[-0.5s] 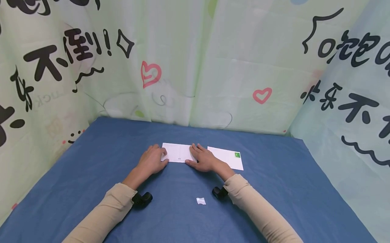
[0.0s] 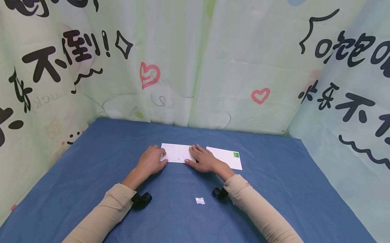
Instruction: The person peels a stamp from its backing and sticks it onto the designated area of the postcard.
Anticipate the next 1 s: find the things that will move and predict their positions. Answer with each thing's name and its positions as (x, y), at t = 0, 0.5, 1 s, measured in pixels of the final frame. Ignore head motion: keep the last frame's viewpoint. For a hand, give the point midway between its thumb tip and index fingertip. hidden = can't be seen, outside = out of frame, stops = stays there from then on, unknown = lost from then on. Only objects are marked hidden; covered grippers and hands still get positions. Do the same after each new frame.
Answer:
right hand: (194, 154) (194, 154) (203, 150)

